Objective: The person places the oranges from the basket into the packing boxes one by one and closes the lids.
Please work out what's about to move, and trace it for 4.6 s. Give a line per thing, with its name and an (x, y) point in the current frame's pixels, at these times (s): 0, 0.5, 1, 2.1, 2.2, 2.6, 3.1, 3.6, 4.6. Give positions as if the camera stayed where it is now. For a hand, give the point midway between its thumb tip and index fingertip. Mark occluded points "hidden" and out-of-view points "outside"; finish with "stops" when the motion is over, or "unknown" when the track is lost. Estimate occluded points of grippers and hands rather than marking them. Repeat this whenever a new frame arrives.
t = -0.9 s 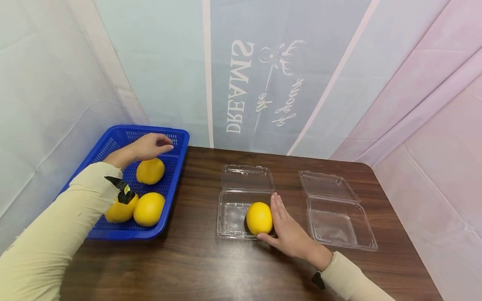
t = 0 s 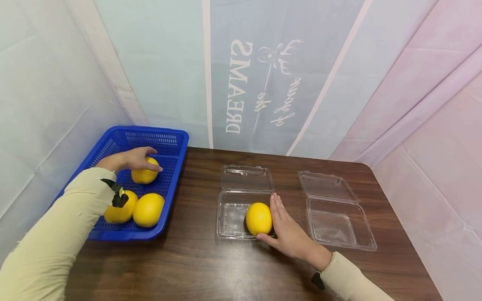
yellow orange: (145, 171) (146, 171) (147, 174) (145, 169) (145, 168) (146, 167) (146, 167) (147, 166) (143, 158)
left hand: (158, 162) (154, 167) (152, 170) (147, 170) (147, 169) (148, 169) (147, 169) (149, 169) (146, 160)

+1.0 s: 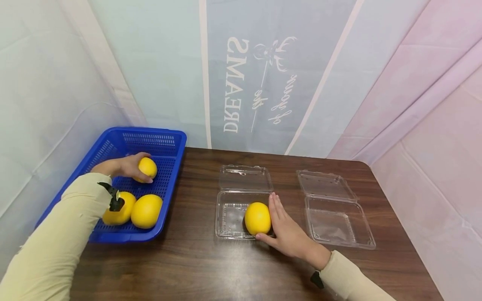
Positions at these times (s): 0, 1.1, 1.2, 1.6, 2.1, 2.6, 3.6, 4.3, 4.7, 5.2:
yellow orange: (145, 170) (143, 166) (143, 165) (143, 163) (143, 163) (145, 162) (141, 155) (142, 150) (144, 149) (148, 146)
left hand: (151, 168) (145, 168) (145, 167) (146, 167) (146, 168) (148, 167) (145, 158) (146, 154) (148, 154) (153, 151)

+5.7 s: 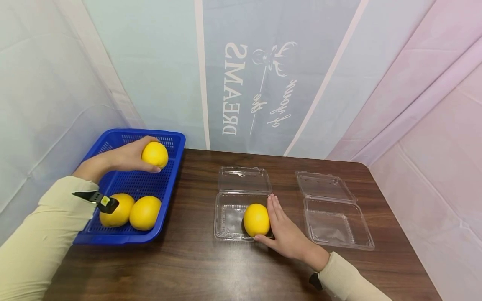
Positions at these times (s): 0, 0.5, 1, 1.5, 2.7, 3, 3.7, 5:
yellow orange: (154, 156) (161, 156) (165, 158) (174, 159) (200, 175) (206, 179) (218, 194) (231, 205)
left hand: (161, 157) (169, 157) (173, 159) (181, 161) (207, 178) (213, 182) (228, 197) (240, 209)

